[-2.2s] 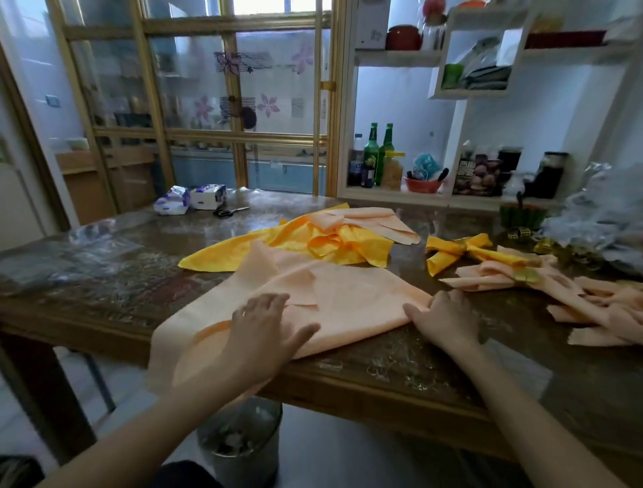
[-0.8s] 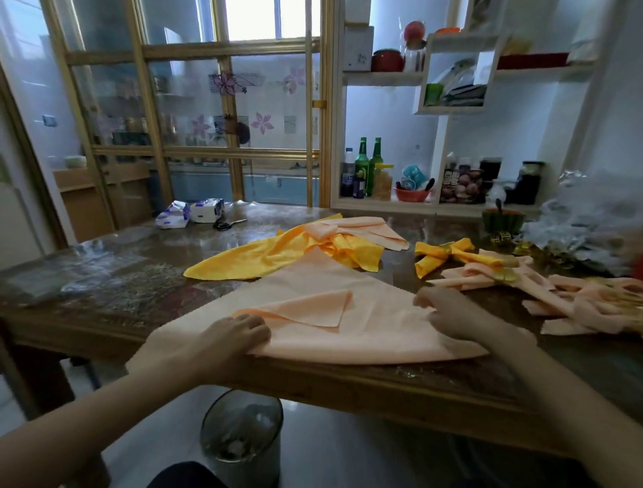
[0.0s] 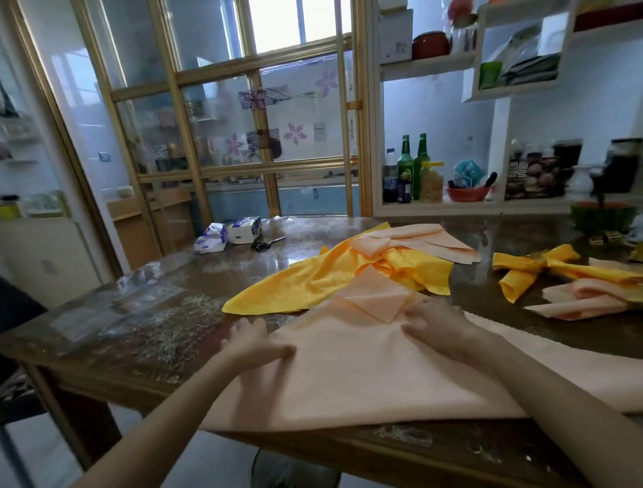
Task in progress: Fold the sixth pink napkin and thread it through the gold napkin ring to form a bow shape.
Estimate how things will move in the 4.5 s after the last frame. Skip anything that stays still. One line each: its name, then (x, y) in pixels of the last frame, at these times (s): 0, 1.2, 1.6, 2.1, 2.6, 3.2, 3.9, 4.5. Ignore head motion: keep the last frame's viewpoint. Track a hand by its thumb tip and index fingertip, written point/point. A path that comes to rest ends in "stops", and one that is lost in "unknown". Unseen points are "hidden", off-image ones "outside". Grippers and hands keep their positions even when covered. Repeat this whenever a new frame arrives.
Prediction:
pink cloth napkin: (357, 362) (381, 364) (370, 360) (356, 354) (357, 351) (398, 351) (415, 356) (414, 358)
left hand: (297, 347)/(265, 329) (353, 358)/(330, 325) (350, 357)/(328, 324) (289, 327)/(273, 324) (282, 331)/(270, 340) (388, 346)/(383, 336) (408, 371)/(377, 335) (408, 371)/(377, 337)
right hand: (402, 320)/(402, 302) (401, 355)/(398, 341) (381, 324)/(386, 301) (380, 329)/(380, 306) (380, 330)/(383, 310) (405, 340)/(398, 316) outside outside

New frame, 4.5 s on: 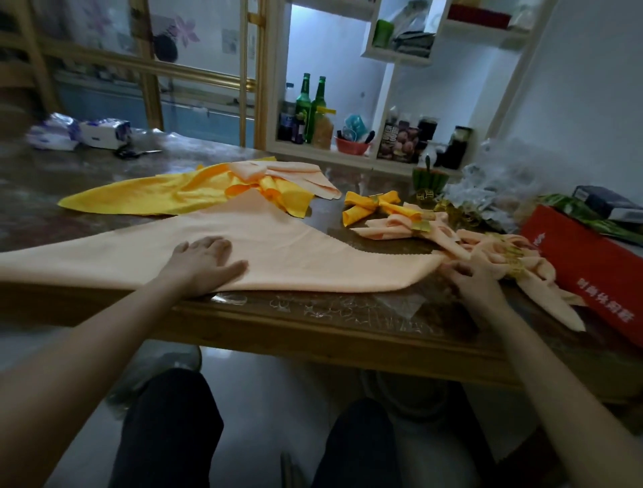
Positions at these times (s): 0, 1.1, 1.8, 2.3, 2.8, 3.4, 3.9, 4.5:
pink cloth napkin: (251, 252) (223, 250) (237, 264) (243, 268) (240, 265) (235, 250) (236, 259) (244, 260)
left hand: (245, 262)/(228, 239) (107, 258)/(103, 242) (217, 205)/(212, 200) (239, 201)/(232, 206) (229, 202)/(239, 204) (238, 206)/(243, 206) (244, 207)/(241, 211) (241, 212)/(245, 212)
right hand: (442, 264)/(436, 268) (267, 264)/(278, 245) (269, 229)/(266, 221) (269, 216)/(263, 212) (279, 214)/(271, 212) (252, 212)/(256, 208) (260, 215)/(250, 212) (256, 213)/(254, 213)

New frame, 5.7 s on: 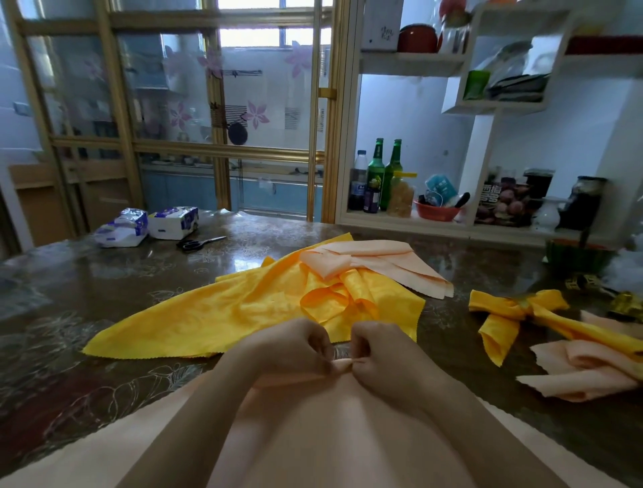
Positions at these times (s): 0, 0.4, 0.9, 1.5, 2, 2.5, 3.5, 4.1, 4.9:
pink cloth napkin: (337, 433) (328, 445) (324, 466) (332, 457) (346, 451) (354, 459) (352, 453) (358, 439) (365, 438)
left hand: (340, 368)/(328, 363) (324, 352)/(322, 346) (311, 372)/(317, 350) (316, 365)/(317, 365) (331, 361)/(340, 359) (335, 374)/(336, 371) (340, 380)/(345, 366) (351, 376)/(354, 380) (356, 386)/(356, 386)
right hand: (357, 357)/(357, 360) (348, 364)/(352, 363) (341, 377)/(345, 367) (351, 370)/(344, 370) (370, 360)/(363, 354) (371, 381)/(374, 378) (372, 391)/(372, 372) (371, 381)/(372, 384) (378, 389)/(372, 392)

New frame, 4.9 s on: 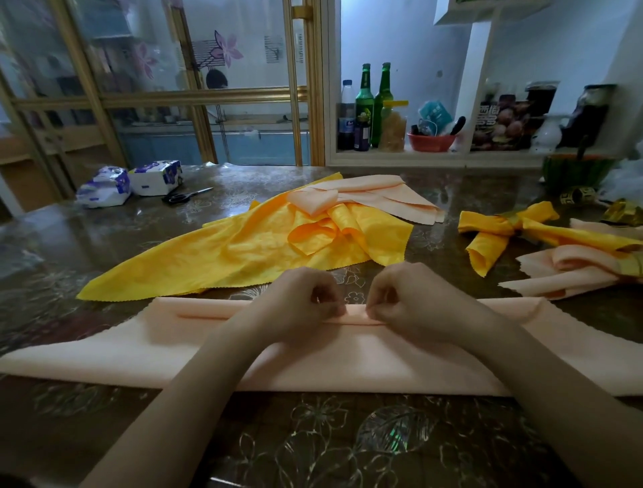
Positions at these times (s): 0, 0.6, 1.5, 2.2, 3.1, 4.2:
pink cloth napkin: (354, 347) (365, 340) (362, 339) (358, 339) (374, 340) (382, 346)
left hand: (343, 304)/(344, 305) (352, 314)/(353, 316) (353, 316)/(357, 321) (362, 335)/(363, 323) (372, 312)/(358, 311) (394, 337)/(365, 332)
right hand: (364, 304)/(359, 307) (371, 313)/(363, 312) (374, 327)/(369, 331) (371, 338)/(365, 331) (386, 345)/(381, 329) (558, 373)/(557, 365)

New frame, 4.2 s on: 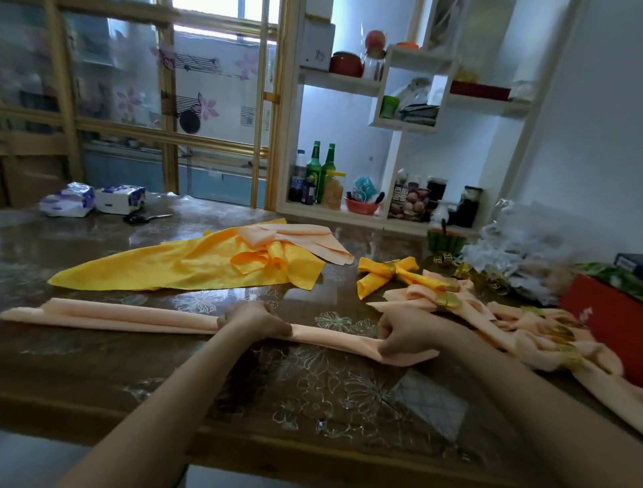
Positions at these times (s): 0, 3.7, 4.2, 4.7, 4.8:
pink cloth napkin: (281, 331) hidden hidden (301, 291) (297, 303)
gold napkin ring: hidden hidden hidden (359, 268) (337, 288)
right hand: (374, 345)/(380, 345) (436, 258)/(432, 257) (472, 282)/(473, 283) (360, 276)/(365, 276) (340, 297)/(343, 296)

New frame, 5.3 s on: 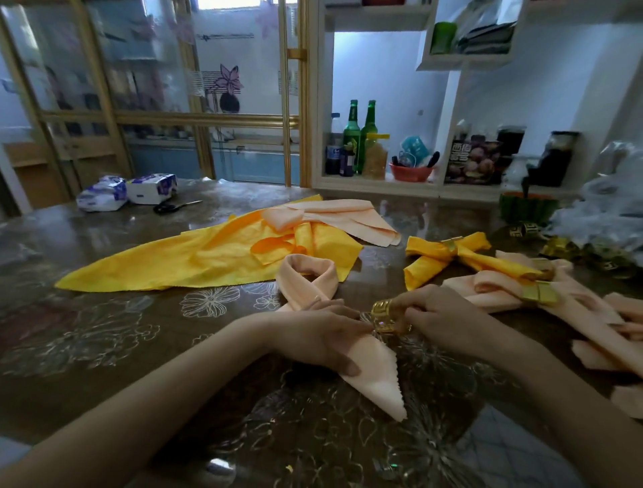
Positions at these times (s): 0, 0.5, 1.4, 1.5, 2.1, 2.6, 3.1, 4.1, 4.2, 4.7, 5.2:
pink cloth napkin: (313, 302) (315, 297) (312, 281) (315, 277) (310, 272) (340, 321) (334, 324) (333, 304) (360, 314) (365, 296) (360, 282)
gold napkin ring: (384, 316) (389, 327) (364, 307) (353, 299) (332, 287) (326, 294) (327, 296) (348, 291) (346, 288) (348, 276) (344, 268)
left hand: (357, 365)/(374, 320) (373, 325)/(372, 329) (362, 323)/(373, 287) (348, 312)/(361, 279) (339, 313)/(348, 267) (324, 308)/(339, 278) (328, 264)/(324, 258) (341, 283)/(359, 268) (352, 302)/(372, 277) (357, 300)/(373, 263) (351, 286)/(363, 248)
right hand: (397, 305)/(383, 317) (387, 318)/(379, 326) (375, 301)/(375, 316) (387, 301)/(386, 319) (352, 274)/(348, 282) (335, 293)/(325, 300) (334, 283)/(327, 294) (350, 289)/(346, 295) (351, 291)/(344, 303) (362, 276)/(354, 273) (364, 254)/(360, 268)

